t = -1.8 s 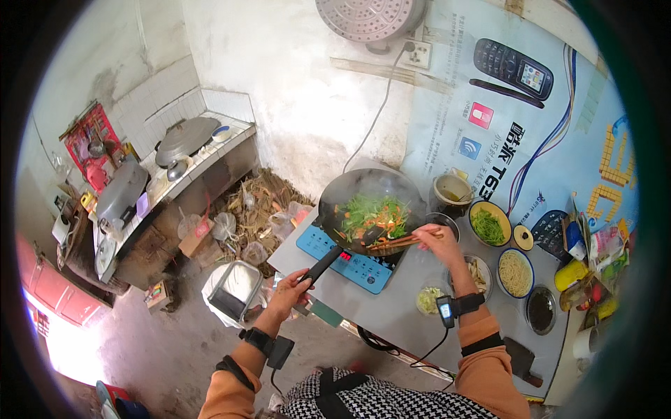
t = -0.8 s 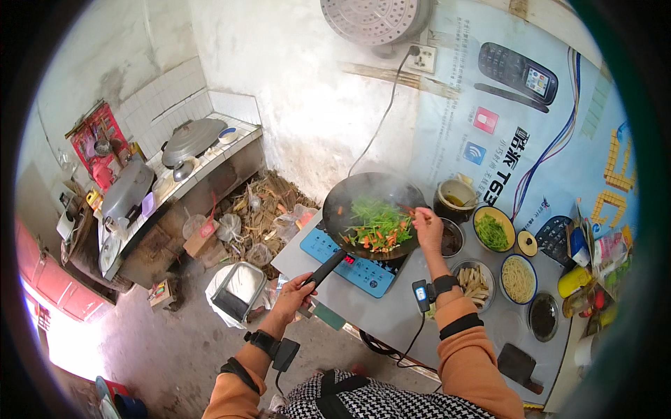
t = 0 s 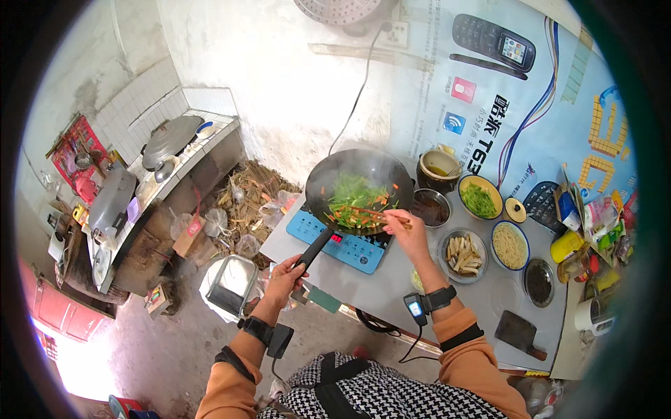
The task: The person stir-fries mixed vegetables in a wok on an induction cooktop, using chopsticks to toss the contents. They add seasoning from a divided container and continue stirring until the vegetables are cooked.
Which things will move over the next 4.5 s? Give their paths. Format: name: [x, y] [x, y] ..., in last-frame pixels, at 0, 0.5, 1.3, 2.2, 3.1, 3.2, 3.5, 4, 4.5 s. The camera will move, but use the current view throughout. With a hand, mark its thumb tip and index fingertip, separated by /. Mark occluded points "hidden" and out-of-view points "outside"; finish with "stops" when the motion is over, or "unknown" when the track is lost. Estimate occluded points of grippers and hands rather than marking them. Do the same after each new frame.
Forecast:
pair of wooden chopsticks: [377, 215] [381, 211] [379, 196] [378, 211] [400, 192] [390, 192] [360, 195] [387, 209] [394, 222]
right hand: [387, 218]/[383, 216] [383, 216]/[382, 209] [386, 198]/[385, 195] [392, 211]/[390, 210] [404, 192]/[401, 189] [392, 193]/[390, 190] [364, 199]/[360, 196] [397, 212]/[391, 211] [407, 213]/[404, 213]

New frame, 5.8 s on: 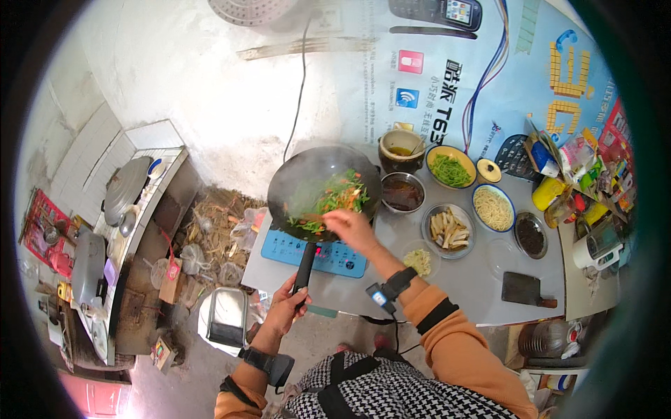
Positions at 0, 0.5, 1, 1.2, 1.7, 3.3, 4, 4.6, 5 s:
pair of wooden chopsticks: [320, 218] [366, 204] [374, 209] [375, 201] [377, 186] [375, 197] [371, 184] [359, 172] [368, 171]
left hand: [305, 290]/[302, 273] [296, 272]/[289, 255] [301, 271]/[292, 254] [300, 271]/[291, 253] [293, 266]/[283, 252] [295, 278]/[299, 275] [302, 288]/[297, 277] [308, 288]/[305, 275] [292, 285]/[289, 272]
right hand: [335, 216]/[333, 213] [372, 206]/[371, 200] [380, 213]/[377, 207] [382, 208]/[381, 201] [382, 193]/[381, 187] [382, 204]/[380, 197] [374, 191]/[373, 186] [359, 178]/[357, 172] [368, 185]/[367, 183]

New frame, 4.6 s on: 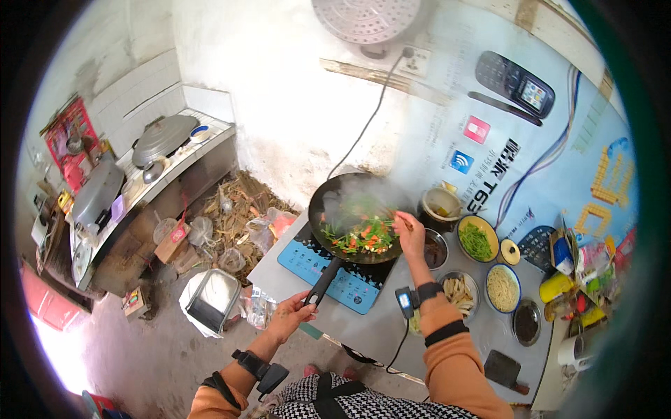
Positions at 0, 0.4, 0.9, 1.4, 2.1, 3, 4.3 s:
pair of wooden chopsticks: [395, 216] [404, 219] [383, 248] [368, 253] [377, 225] [396, 251] [402, 228]
left hand: [312, 306]/[311, 293] [297, 298]/[297, 285] [295, 297]/[295, 285] [284, 328]/[283, 317] [267, 349]/[267, 341] [267, 329]/[269, 323] [260, 330]/[263, 324]
right hand: [393, 222]/[393, 216] [400, 232]/[400, 229] [390, 252]/[388, 248] [385, 259]/[383, 253] [383, 227]/[380, 223] [408, 247]/[402, 244] [411, 229]/[406, 226]

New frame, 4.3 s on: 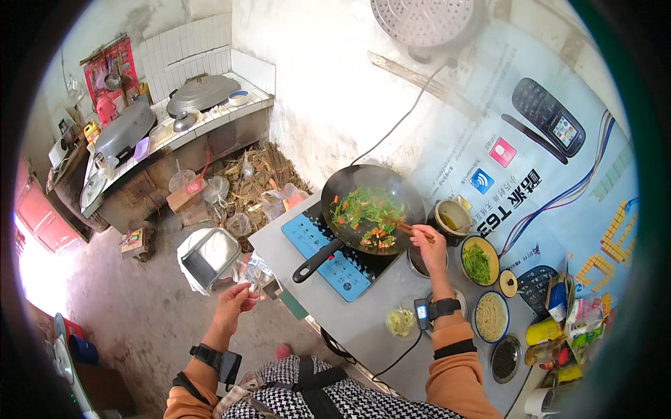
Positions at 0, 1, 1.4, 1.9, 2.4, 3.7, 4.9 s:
pair of wooden chopsticks: [409, 229] [375, 213] [377, 233] [378, 243] [367, 246] [404, 224] [416, 228]
left hand: [246, 290]/[251, 286] [244, 290]/[249, 287] [249, 282]/[254, 278] [259, 278]/[264, 275] [259, 281]/[263, 278] [251, 292]/[256, 289] [240, 292]/[245, 289]
right hand: [417, 232]/[413, 228] [378, 211]/[377, 208] [374, 231]/[373, 227] [380, 250]/[380, 246] [372, 252]/[373, 247] [404, 229]/[405, 223] [424, 232]/[423, 229]

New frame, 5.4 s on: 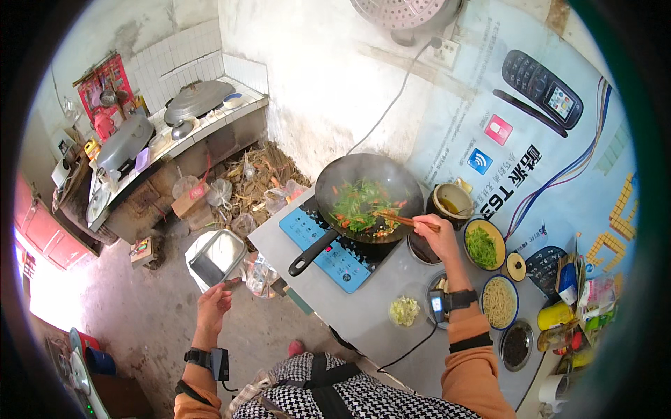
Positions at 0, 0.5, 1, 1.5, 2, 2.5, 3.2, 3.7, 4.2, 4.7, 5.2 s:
pair of wooden chopsticks: [405, 221] [416, 225] [368, 226] [378, 208] [398, 227] [412, 230] [394, 239] [409, 223] [411, 208] [399, 216] [385, 211]
left hand: [219, 289]/[223, 285] [226, 289]/[231, 286] [237, 283]/[243, 280] [317, 260]/[313, 243] [318, 265]/[317, 250] [314, 259]/[316, 249] [314, 265]/[320, 261] [329, 259]/[332, 264] [332, 261]/[333, 272] [323, 271]/[327, 273] [335, 270]/[340, 262]
right hand: [417, 228]/[415, 225] [428, 222]/[425, 222] [384, 228]/[380, 225] [382, 214]/[381, 208] [400, 229]/[400, 222] [417, 237]/[415, 230] [403, 242]/[400, 238] [415, 212]/[415, 206] [417, 198]/[415, 190] [403, 212]/[401, 205] [385, 210]/[385, 206]

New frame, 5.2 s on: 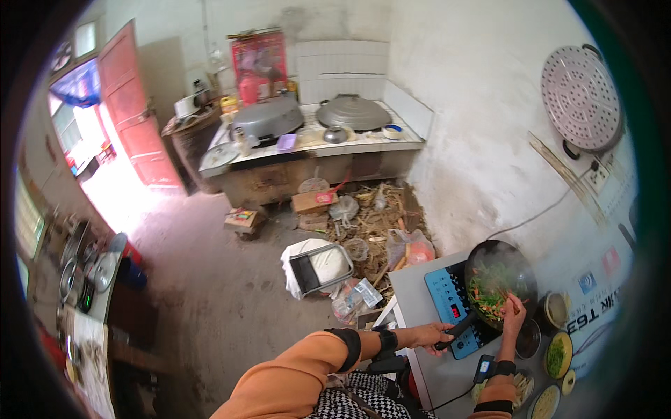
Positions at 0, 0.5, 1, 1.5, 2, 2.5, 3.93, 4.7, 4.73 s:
pair of wooden chopsticks: [506, 300] [515, 321] [498, 313] [487, 296] [507, 321] [505, 334] [528, 315] [520, 312] [519, 312]
left hand: [452, 335]/[454, 328] [435, 330]/[439, 328] [434, 294]/[434, 298] [436, 274]/[425, 272] [442, 271]/[433, 273] [443, 270]/[441, 281] [430, 274]/[429, 280] [384, 302]/[386, 301] [373, 303]/[376, 303]
right hand: [508, 299]/[507, 295] [514, 326]/[516, 320] [490, 311]/[492, 310] [479, 286]/[480, 284] [495, 311]/[498, 310] [496, 323]/[497, 322] [527, 316]/[527, 314] [523, 315]/[522, 311] [519, 316]/[518, 311]

